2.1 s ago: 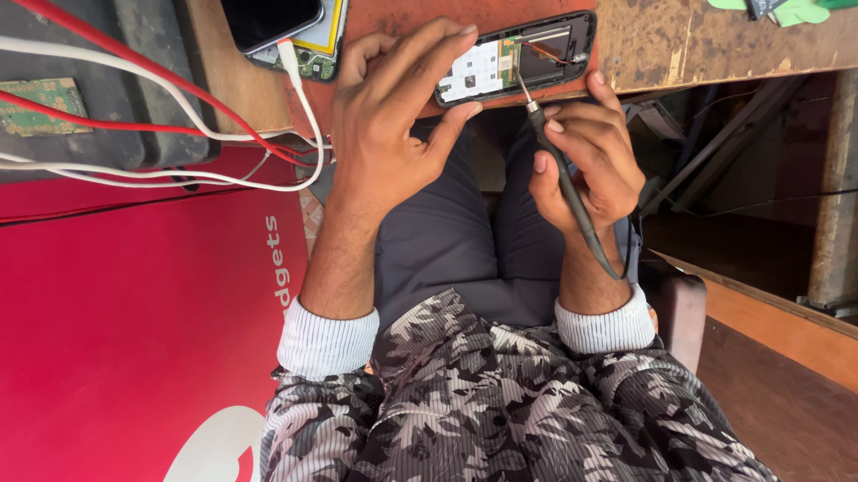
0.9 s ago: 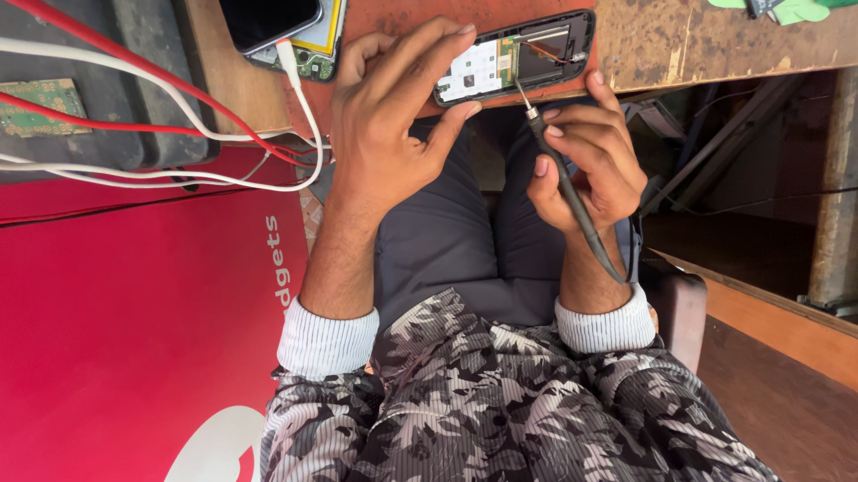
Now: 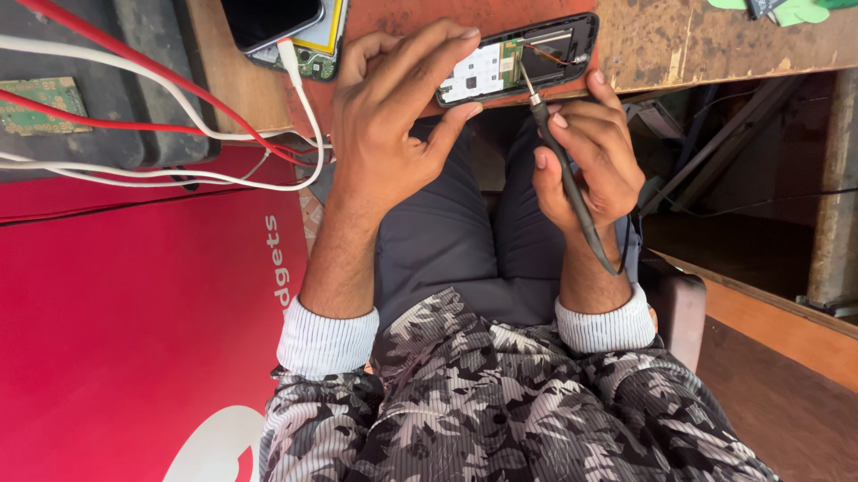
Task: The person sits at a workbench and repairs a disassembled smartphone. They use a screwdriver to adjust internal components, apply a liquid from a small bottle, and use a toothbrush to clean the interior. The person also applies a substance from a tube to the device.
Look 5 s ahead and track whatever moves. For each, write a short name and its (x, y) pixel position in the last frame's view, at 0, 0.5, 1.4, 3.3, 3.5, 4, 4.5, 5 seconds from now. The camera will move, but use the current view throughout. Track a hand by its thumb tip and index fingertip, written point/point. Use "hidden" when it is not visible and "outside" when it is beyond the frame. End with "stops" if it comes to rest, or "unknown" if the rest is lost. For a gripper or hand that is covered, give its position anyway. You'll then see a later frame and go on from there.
right hand: (538, 144)/(551, 122) (530, 149)/(549, 120) (536, 146)/(550, 122) (542, 150)/(553, 134) stops

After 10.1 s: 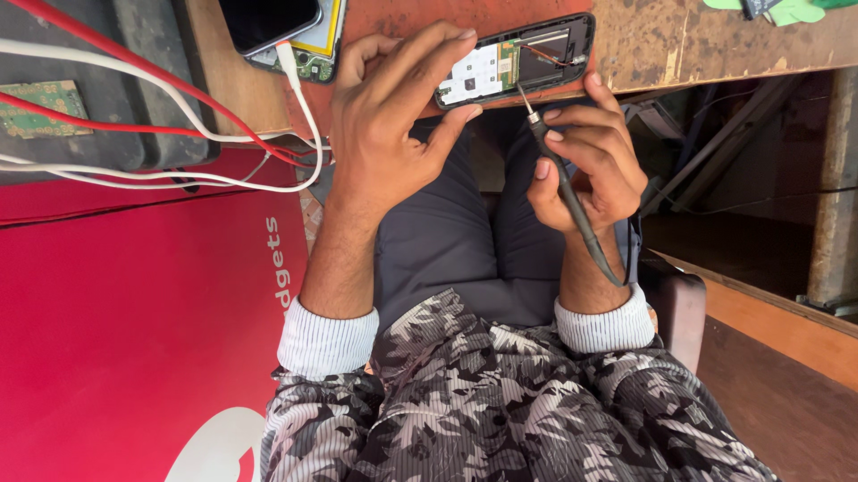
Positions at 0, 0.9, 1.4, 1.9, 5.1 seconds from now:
opened black phone: (515, 62) (513, 60) (512, 62) (513, 62) (487, 46)

